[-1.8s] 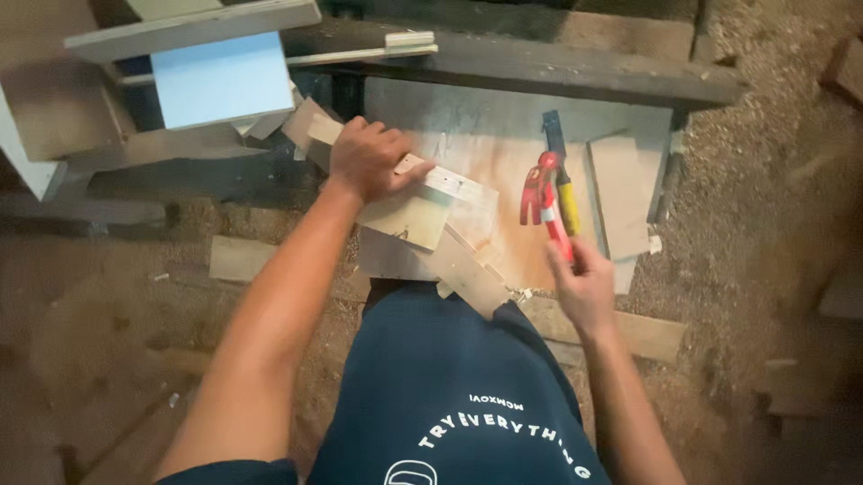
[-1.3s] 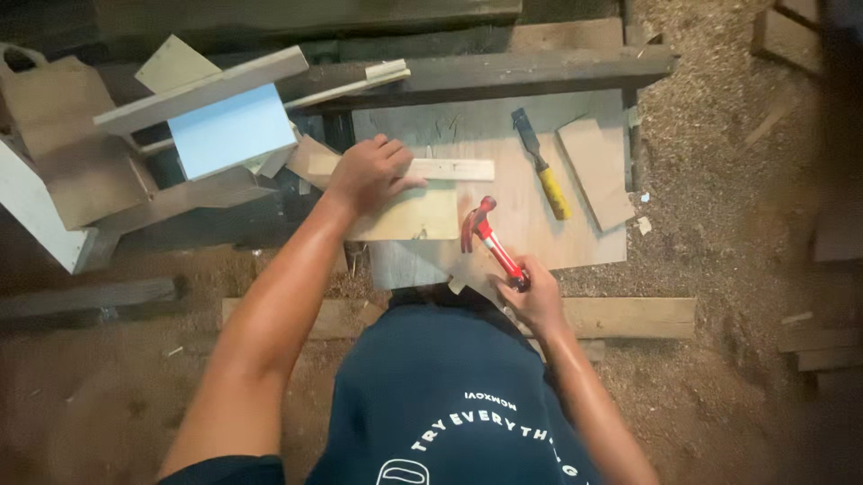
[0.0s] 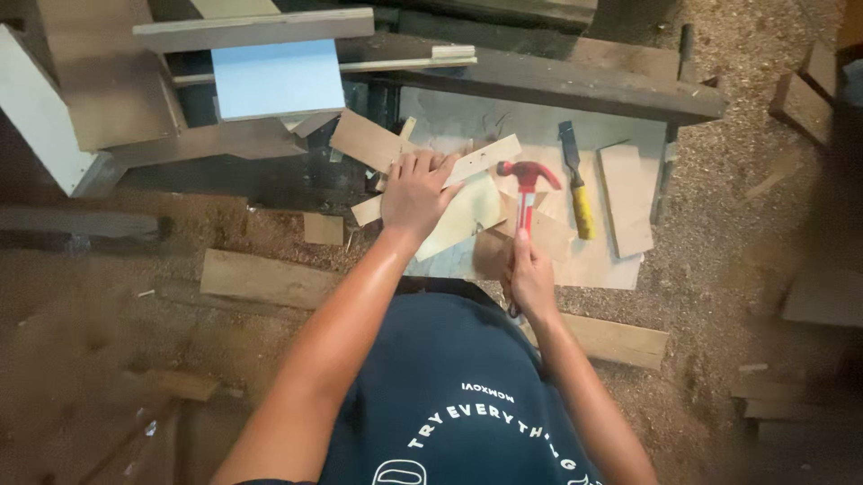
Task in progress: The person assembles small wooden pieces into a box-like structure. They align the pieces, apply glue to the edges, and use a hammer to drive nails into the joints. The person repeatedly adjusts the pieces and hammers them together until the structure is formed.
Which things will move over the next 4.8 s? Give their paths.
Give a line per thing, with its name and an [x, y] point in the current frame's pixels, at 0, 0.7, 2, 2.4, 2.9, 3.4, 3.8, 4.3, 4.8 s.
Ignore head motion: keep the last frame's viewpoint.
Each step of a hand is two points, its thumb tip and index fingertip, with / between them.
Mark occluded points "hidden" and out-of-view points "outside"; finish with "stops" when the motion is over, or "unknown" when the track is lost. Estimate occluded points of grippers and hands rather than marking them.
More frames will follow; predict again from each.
red claw hammer: [523, 224] [502, 205] [526, 204] [523, 187] [517, 198] [542, 193] [516, 213] [531, 194] [559, 178]
right hand: [523, 231]/[514, 264] [498, 213]/[482, 245] [507, 212]/[497, 229] [506, 210]/[491, 235] [500, 216]/[491, 231] [526, 208]/[529, 218] [519, 223]/[541, 218] [532, 199]/[557, 195] [556, 193]/[553, 208]

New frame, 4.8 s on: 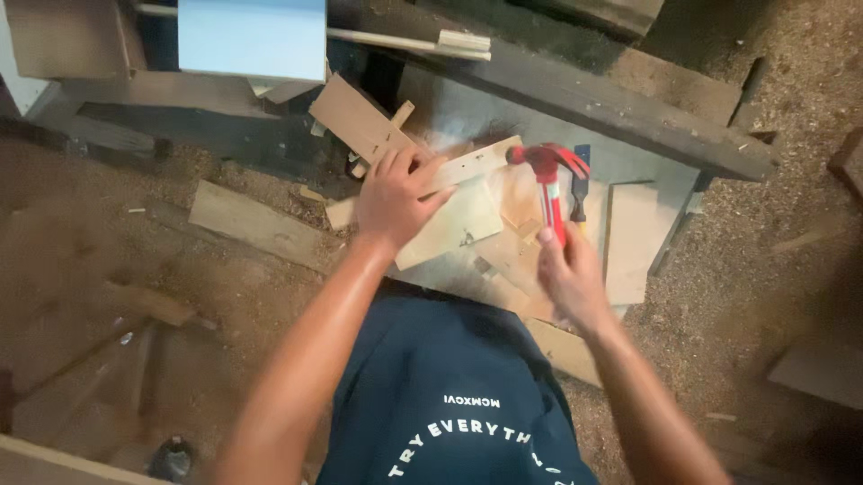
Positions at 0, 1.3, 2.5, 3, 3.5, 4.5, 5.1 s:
red claw hammer: [553, 213] [541, 193] [550, 206] [537, 231] [535, 199] [552, 175] [523, 171]
plywood panel with nailed wooden strip: [440, 206] [435, 204] [438, 208] [431, 212] [420, 210] [414, 208] [412, 208]
left hand: [449, 191]/[440, 159] [450, 189]/[433, 162] [449, 193]/[434, 164] [449, 196]/[437, 166] [439, 184]/[425, 153] [431, 173]/[424, 154] [433, 179]/[426, 158]
right hand: [545, 230]/[539, 242] [531, 206]/[518, 229] [529, 224]/[520, 239] [526, 243]/[532, 247] [531, 217]/[530, 231] [545, 188]/[539, 229] [520, 180]/[538, 208]

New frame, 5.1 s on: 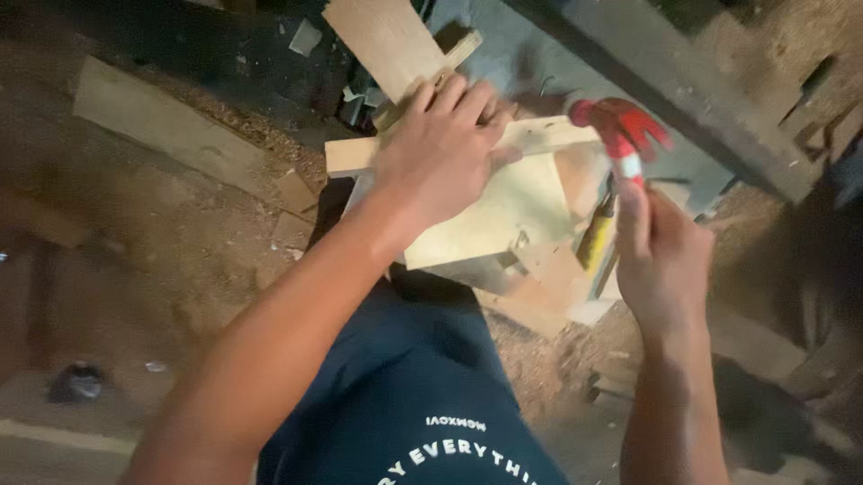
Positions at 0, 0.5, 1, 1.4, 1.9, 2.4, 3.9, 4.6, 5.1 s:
red claw hammer: [631, 178] [661, 173] [658, 174] [679, 171] [607, 178] [637, 280] [725, 467] [749, 437] [716, 381]
plywood panel with nailed wooden strip: [476, 190] [476, 187] [481, 192] [484, 186] [479, 176] [461, 167] [495, 279] [508, 283] [508, 306]
left hand: [518, 162]/[504, 124] [518, 156]/[499, 120] [516, 157]/[502, 122] [517, 155]/[504, 115] [516, 150]/[503, 115] [498, 155]/[526, 163] [502, 279]/[539, 239] [506, 277]/[537, 225] [497, 303]/[530, 244]
right hand: [633, 194]/[630, 223] [662, 181]/[628, 222] [658, 191]/[622, 214] [662, 182]/[623, 221] [607, 189]/[595, 227] [627, 303]/[613, 288] outside/[778, 480] outside/[802, 454] outside/[773, 416]

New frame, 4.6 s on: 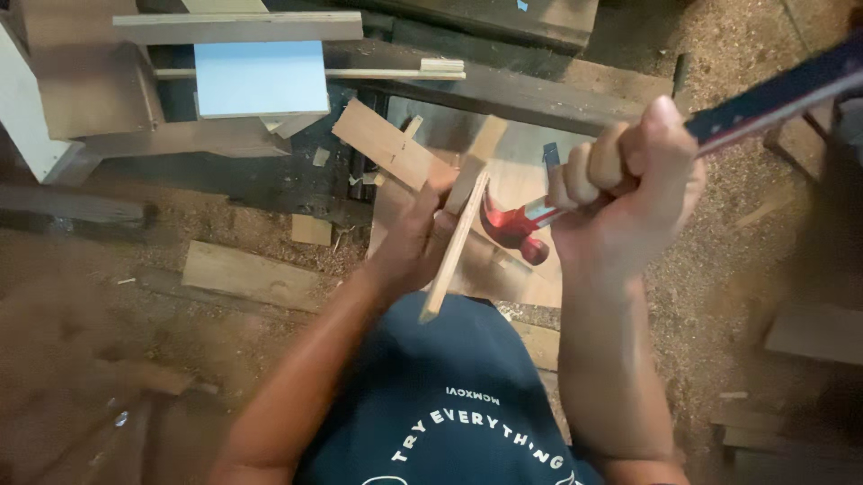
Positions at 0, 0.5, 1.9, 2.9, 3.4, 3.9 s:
red claw hammer: [593, 189] [581, 185] [447, 144] [456, 162] [448, 142] [479, 173]
left hand: [451, 210]/[466, 179] [438, 213]/[452, 177] [436, 202]/[424, 208] [418, 147]/[394, 115] [447, 141]/[420, 111] [437, 141]/[420, 114]
right hand: [665, 111]/[642, 190] [673, 130]/[637, 194] [415, 124]/[434, 159] [429, 136]/[443, 172] [430, 89]/[452, 130] [461, 147]/[487, 175]

